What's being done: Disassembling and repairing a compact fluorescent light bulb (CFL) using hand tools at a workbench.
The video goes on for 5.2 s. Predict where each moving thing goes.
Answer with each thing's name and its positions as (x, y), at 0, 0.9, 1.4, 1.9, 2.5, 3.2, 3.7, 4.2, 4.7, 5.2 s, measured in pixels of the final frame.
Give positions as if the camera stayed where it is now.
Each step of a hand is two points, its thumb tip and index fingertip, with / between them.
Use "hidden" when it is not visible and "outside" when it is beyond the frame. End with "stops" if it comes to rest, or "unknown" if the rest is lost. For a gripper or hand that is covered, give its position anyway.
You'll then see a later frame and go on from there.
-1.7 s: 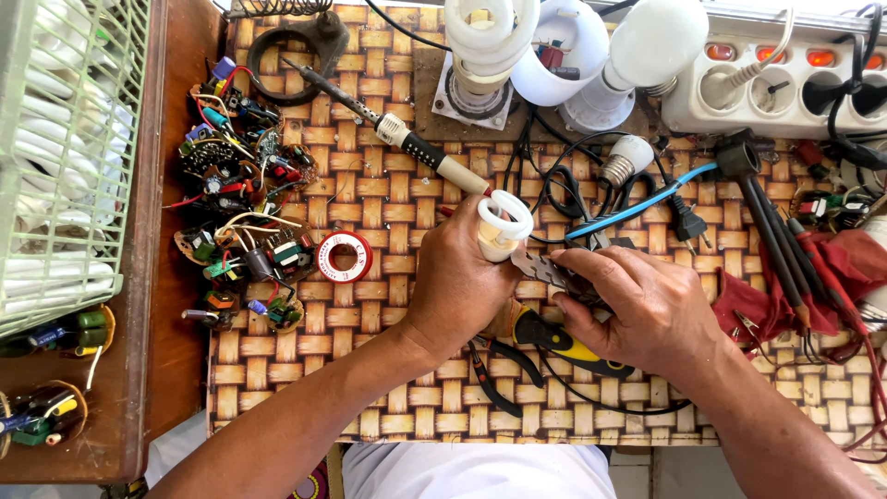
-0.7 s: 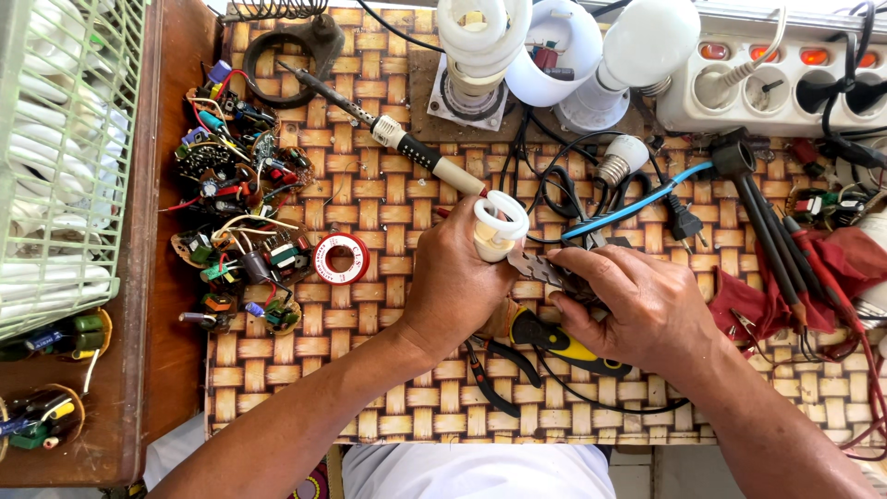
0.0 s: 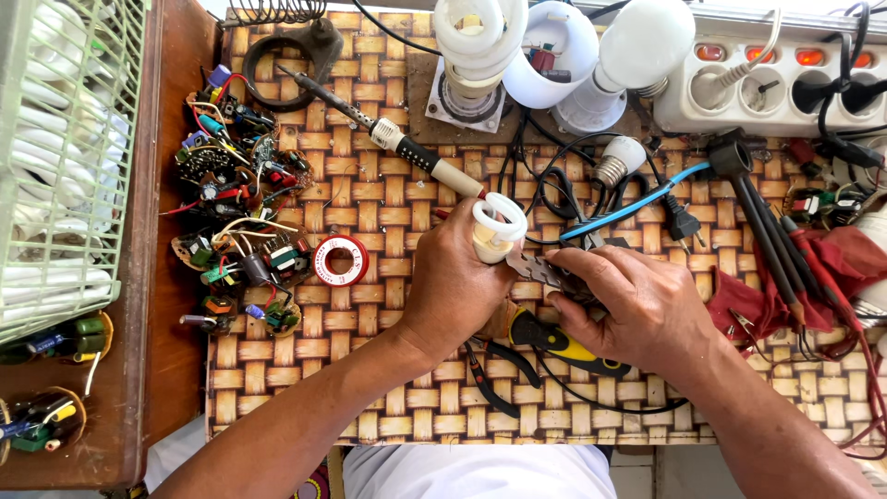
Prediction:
left hand: (519, 244)/(502, 209) (519, 244)/(501, 204) (520, 243)/(500, 202) (519, 242)/(501, 203) (521, 246)/(501, 207) (532, 248)/(520, 225) (526, 247)/(508, 222) (527, 246)/(511, 228) (529, 244)/(505, 224) (524, 235)/(505, 216)

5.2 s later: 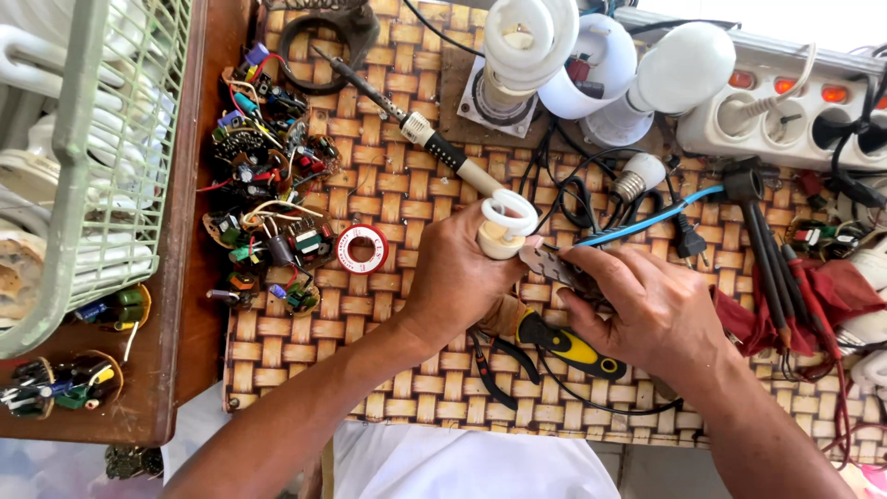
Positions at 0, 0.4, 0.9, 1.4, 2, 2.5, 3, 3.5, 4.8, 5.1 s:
notched metal prying tool with dark handle: (565, 273) (556, 264) (558, 266) (559, 267) (559, 267) (561, 269) (561, 269) (559, 279) (546, 292) (548, 288)
left hand: (543, 243)/(525, 222) (528, 235)/(510, 211) (530, 234)/(506, 216) (531, 234)/(503, 223) (529, 236)/(504, 224) (530, 237)/(503, 224) (531, 236)/(504, 225) (524, 248)/(502, 230) (498, 254)/(481, 227) (500, 254)/(484, 226)
right hand: (566, 289)/(571, 252) (556, 281)/(560, 242) (555, 282)/(558, 245) (556, 283)/(559, 246) (559, 283)/(561, 247) (557, 283)/(562, 248) (557, 283)/(563, 248) (555, 294)/(557, 257) (540, 306)/(545, 275) (539, 304)/(545, 274)

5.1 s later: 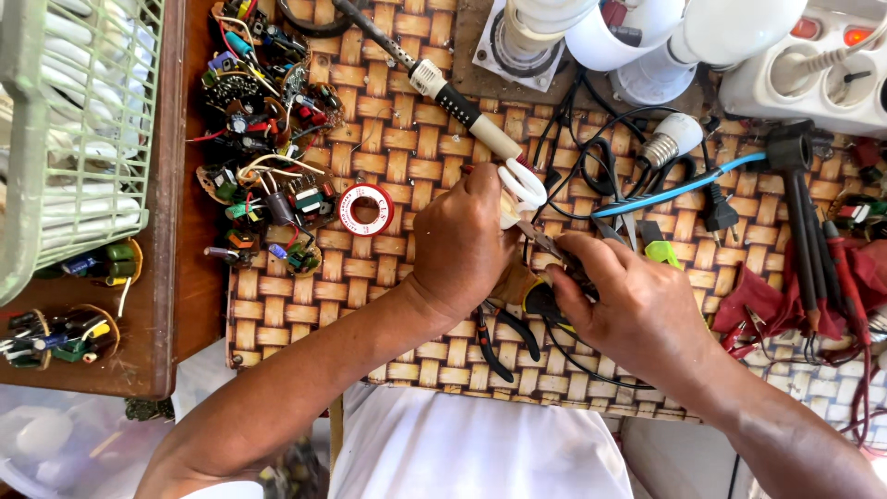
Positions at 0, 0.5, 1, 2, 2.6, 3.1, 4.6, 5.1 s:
left hand: (510, 216)/(495, 185) (509, 209)/(496, 188) (514, 211)/(497, 180) (539, 214)/(529, 180) (533, 217)/(526, 182) (523, 209)/(521, 179) (513, 224)/(502, 188) (515, 213)/(491, 195)
right hand: (549, 271)/(557, 239) (550, 271)/(555, 242) (555, 264)/(563, 236) (569, 273)/(577, 230) (561, 276)/(569, 234) (556, 274)/(563, 228) (555, 276)/(565, 242) (551, 277)/(562, 248)

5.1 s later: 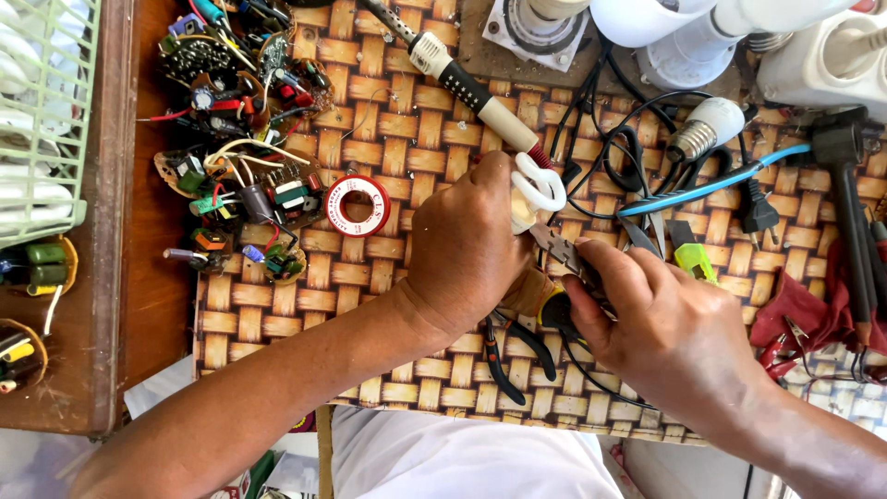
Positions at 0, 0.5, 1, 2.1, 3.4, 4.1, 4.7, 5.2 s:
notched metal prying tool with dark handle: (572, 261) (583, 264) (576, 260) (610, 234) (585, 259) (577, 255) (571, 255) (566, 257)
left hand: (530, 210)/(504, 188) (536, 211)/(505, 185) (529, 206)/(505, 183) (560, 230)/(539, 176) (553, 218)/(546, 170) (540, 216)/(515, 184) (516, 215)/(505, 191) (524, 217)/(503, 187)
right hand: (573, 282)/(586, 249) (577, 284)/(582, 250) (572, 282)/(583, 249) (597, 255)/(613, 215) (582, 279)/(594, 237) (575, 275)/(589, 237) (572, 283)/(586, 246) (567, 285)/(583, 250)

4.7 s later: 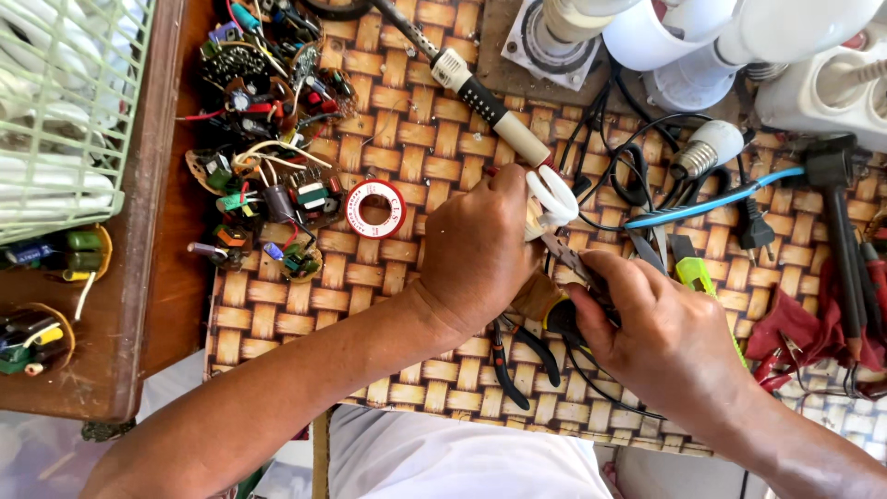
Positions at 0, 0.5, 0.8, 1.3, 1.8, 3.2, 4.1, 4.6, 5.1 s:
small spiral CFL bulb with circuit board: (547, 202) (539, 201) (538, 195) (533, 179) (534, 174) (631, 253) (635, 265) (659, 248) (714, 233)
notched metal prying tool with dark handle: (577, 265) (573, 266) (590, 270) (578, 255) (651, 202) (718, 195) stops
left hand: (523, 226)/(515, 201) (532, 228)/(513, 197) (547, 219)/(516, 188) (537, 212)/(521, 165) (555, 198)/(536, 146) (622, 290)/(615, 224) (617, 301)/(619, 234) (631, 304)/(620, 224) (606, 271)/(600, 201)
right hand: (577, 292)/(591, 257) (572, 294)/(588, 260) (581, 291)/(589, 257) (571, 277)/(584, 235) (643, 232)/(678, 184) (621, 296)/(627, 216) (621, 305)/(627, 235) (653, 288)/(649, 219) (742, 251)/(688, 193)

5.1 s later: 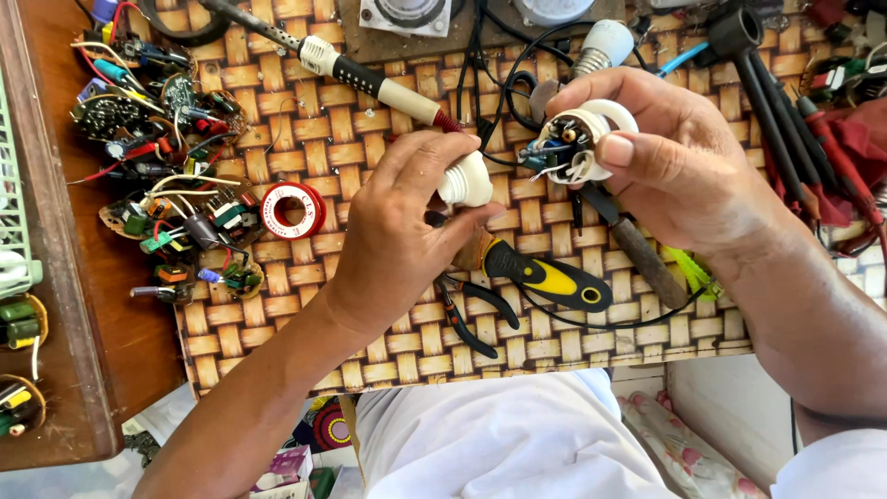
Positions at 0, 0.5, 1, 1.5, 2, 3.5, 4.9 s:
small spiral CFL bulb with circuit board: (582, 141) (583, 128) (680, 43) outside (604, 83) (411, 150) (451, 188)
cream plastic bulb base housing: (466, 180) (486, 186) (547, 170) (686, 110) hidden (695, 86) (695, 86)
small black-handled pliers: (468, 309) (468, 309) (468, 309) (468, 309) (468, 309) (498, 269) (596, 169)
left hand: (504, 209)/(471, 143) (517, 213)/(497, 149) (584, 205)/(565, 137) (699, 159)/(702, 77) (630, 130)/(603, 44) (449, 164)/(398, 105) (501, 215)/(470, 152)
right hand: (600, 151)/(556, 109) (612, 117)/(551, 92) (725, 25)/outside outside (671, 56)/(605, 40) (490, 282)/(478, 266) (568, 176)/(608, 176)

